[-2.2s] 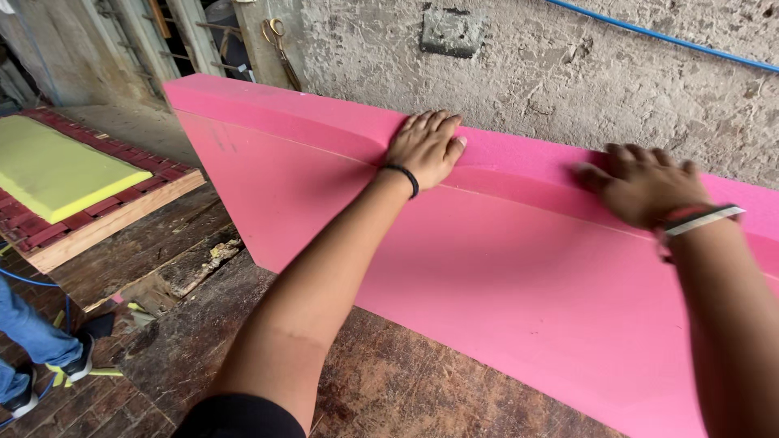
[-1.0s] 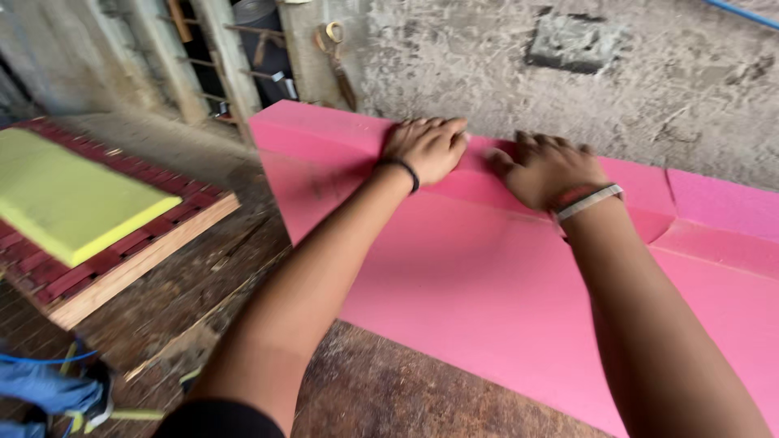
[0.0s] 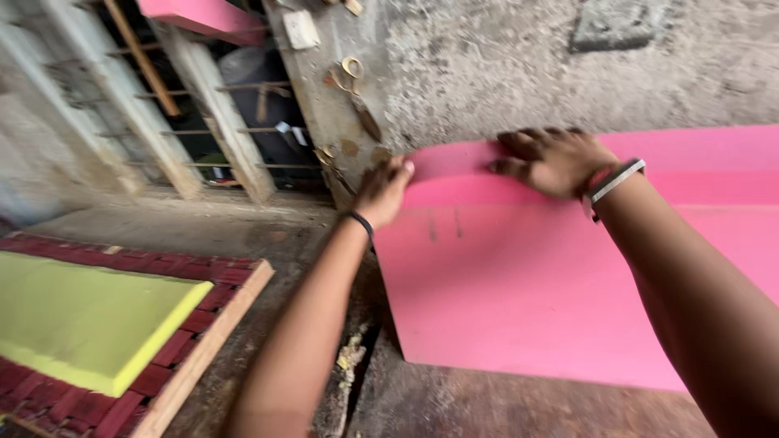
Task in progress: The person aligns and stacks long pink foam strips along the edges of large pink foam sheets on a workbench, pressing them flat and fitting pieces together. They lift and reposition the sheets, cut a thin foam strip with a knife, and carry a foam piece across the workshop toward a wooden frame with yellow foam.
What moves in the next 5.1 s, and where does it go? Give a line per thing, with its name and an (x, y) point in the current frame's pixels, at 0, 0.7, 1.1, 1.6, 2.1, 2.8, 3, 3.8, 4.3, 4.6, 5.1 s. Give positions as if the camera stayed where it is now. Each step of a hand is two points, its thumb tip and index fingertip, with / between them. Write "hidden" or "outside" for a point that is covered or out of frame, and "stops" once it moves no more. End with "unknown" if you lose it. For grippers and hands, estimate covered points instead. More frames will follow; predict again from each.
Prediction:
large pink foam sheet: (572, 268) (572, 268) (572, 268) (572, 268) (572, 268) outside outside outside (649, 418) stops
left hand: (408, 165)/(404, 158) (488, 147)/(472, 133) (717, 149)/(671, 127) outside outside outside outside outside outside outside outside
right hand: (491, 170)/(504, 134) (711, 147)/(703, 122) (747, 142)/(762, 90) outside outside outside outside outside outside outside outside

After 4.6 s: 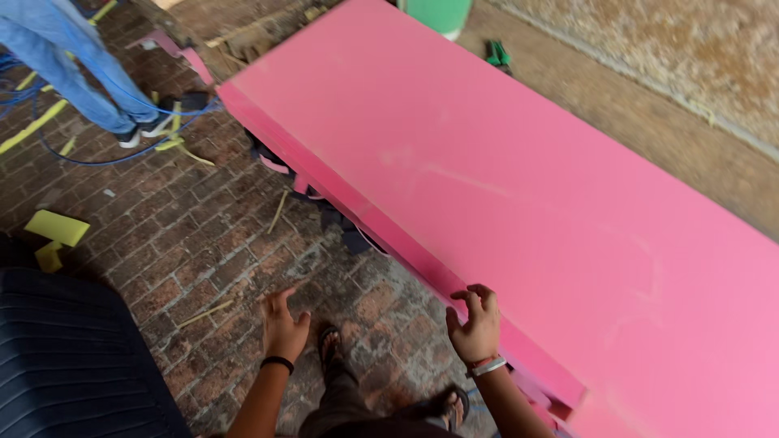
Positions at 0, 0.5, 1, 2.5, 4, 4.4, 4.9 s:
long metal saw blade: hidden hidden hidden (313, 1) outside outside outside
left hand: (307, 310)/(291, 290) (241, 235)/(236, 222) (251, 178)/(251, 169) (295, 31)/(296, 23) (479, 335)/(488, 336) outside outside
right hand: (452, 311)/(457, 296) (379, 223)/(387, 211) (363, 164)/(394, 144) (335, 123)/(373, 120) outside outside outside

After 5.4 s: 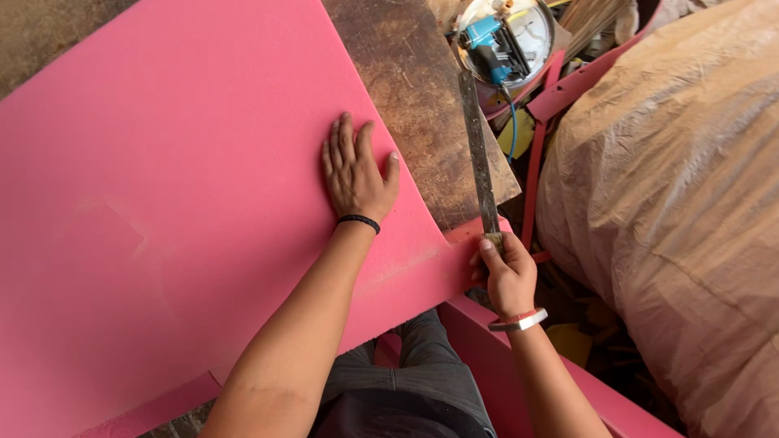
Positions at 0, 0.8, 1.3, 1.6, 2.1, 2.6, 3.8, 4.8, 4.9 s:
long metal saw blade: (478, 158) (459, 239) (451, 247) (450, 252) (448, 249) (450, 256) (550, 303) (201, 173) (162, 214)
small pink foam block: hidden (490, 238) (486, 228) (475, 225) (463, 215) (453, 213) (523, 181) (228, 384) (236, 416)
left hand: (391, 155)/(364, 121) (384, 144)/(357, 110) (495, 226)/(528, 193) (474, 234)/(506, 218) (472, 223)/(501, 206) (471, 224)/(488, 209) (557, 190)/(560, 171) outside outside
right hand: (486, 240)/(480, 242) (499, 315)/(503, 300) (476, 302)/(481, 282) (474, 307)/(476, 292) (465, 293)/(470, 286) (472, 302)/(475, 286) (543, 377)/(547, 369) (294, 255)/(284, 250) (255, 301)/(245, 292)

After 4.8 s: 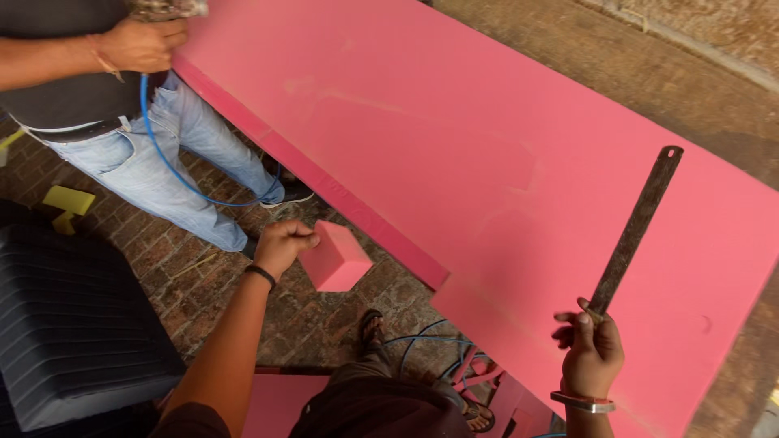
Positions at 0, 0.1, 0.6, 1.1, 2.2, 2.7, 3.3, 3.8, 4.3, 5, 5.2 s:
long metal saw blade: (633, 234) (593, 218) (531, 212) (532, 219) (448, 303) (472, 323) (531, 373) outside (628, 433) (441, 296) (453, 305)
small pink foam block: (335, 257) (302, 270) (293, 274) (305, 266) stops
left hand: (317, 239)/(314, 239) (287, 250)/(283, 249) (283, 256)/(285, 247) (371, 270)/(372, 264) (429, 293)/(424, 296) (476, 336)/(444, 305) (477, 334)/(435, 296) (473, 333)/(434, 296) (433, 305)/(407, 292) (435, 291)/(429, 288) (436, 293)/(432, 291)
right hand: (586, 314)/(579, 302) (534, 296)/(530, 283) (487, 283)/(485, 275) (505, 291)/(504, 281) (498, 342)/(475, 312) (522, 370)/(506, 340) outside/(591, 408) outside outside (481, 328)/(467, 304) (493, 337)/(475, 312)

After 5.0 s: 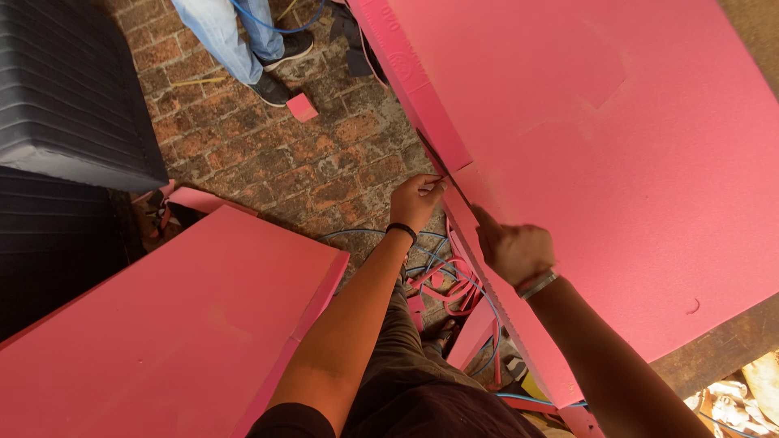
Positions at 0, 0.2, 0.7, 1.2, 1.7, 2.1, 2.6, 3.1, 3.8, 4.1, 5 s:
long metal saw blade: (454, 185) (462, 197) (473, 212) (483, 232) (487, 241) (497, 264) (497, 271) (497, 280) (543, 345) (501, 293) (516, 331)
thin pink foam strip: hidden hidden (459, 218) (458, 217) (465, 230) (464, 236) (466, 248) (463, 256) (456, 268) (438, 261) (423, 277)
left hand: (445, 184)/(440, 181) (445, 186)/(441, 185) (445, 188)/(442, 188) (433, 190)/(430, 192) (418, 200)/(416, 200) (409, 203)/(405, 204) (397, 207)/(393, 207) (382, 212)/(380, 213) (366, 210)/(364, 211) (356, 211)/(356, 213) (329, 225)/(328, 230)
right hand: (479, 230)/(476, 203) (488, 241)/(482, 212) (514, 262)/(502, 238) (523, 280)/(509, 253) (523, 285)/(510, 259) (536, 313)/(517, 284) (537, 316)/(517, 289) (526, 313)/(508, 289) (583, 399)/(562, 361) (534, 339)/(517, 314) (551, 384)/(536, 351)

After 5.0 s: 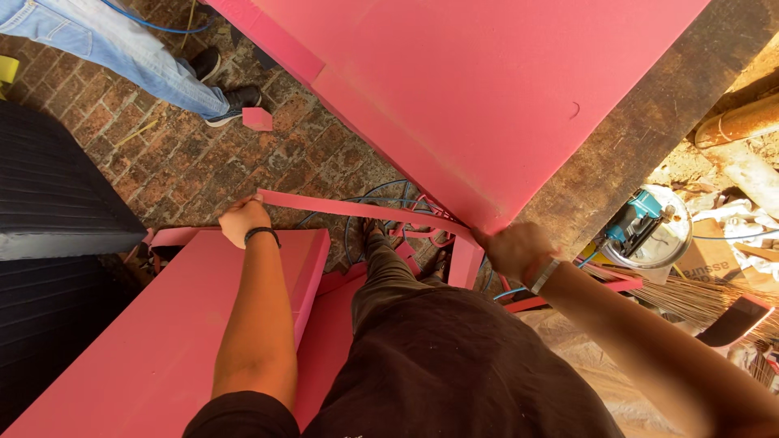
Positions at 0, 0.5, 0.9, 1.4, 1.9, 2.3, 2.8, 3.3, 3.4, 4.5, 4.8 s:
long metal saw blade: (453, 217) (467, 229) (438, 240) (355, 162) (187, 161) outside outside outside outside outside outside
thin pink foam strip: (368, 211) (364, 219) (234, 209) (195, 241) (118, 249) (32, 284) outside outside outside outside outside
left hand: (257, 194)/(258, 199) (250, 194)/(252, 200) (204, 210)/(201, 209) (140, 230)/(130, 229) (95, 268)/(86, 266) (42, 292)/(28, 290) outside outside outside outside outside
right hand: (498, 248)/(479, 228) (514, 270)/(496, 250) (469, 262)/(461, 244) (410, 202)/(406, 197) (252, 183)/(254, 178) (32, 235)/(22, 237) outside outside outside outside outside

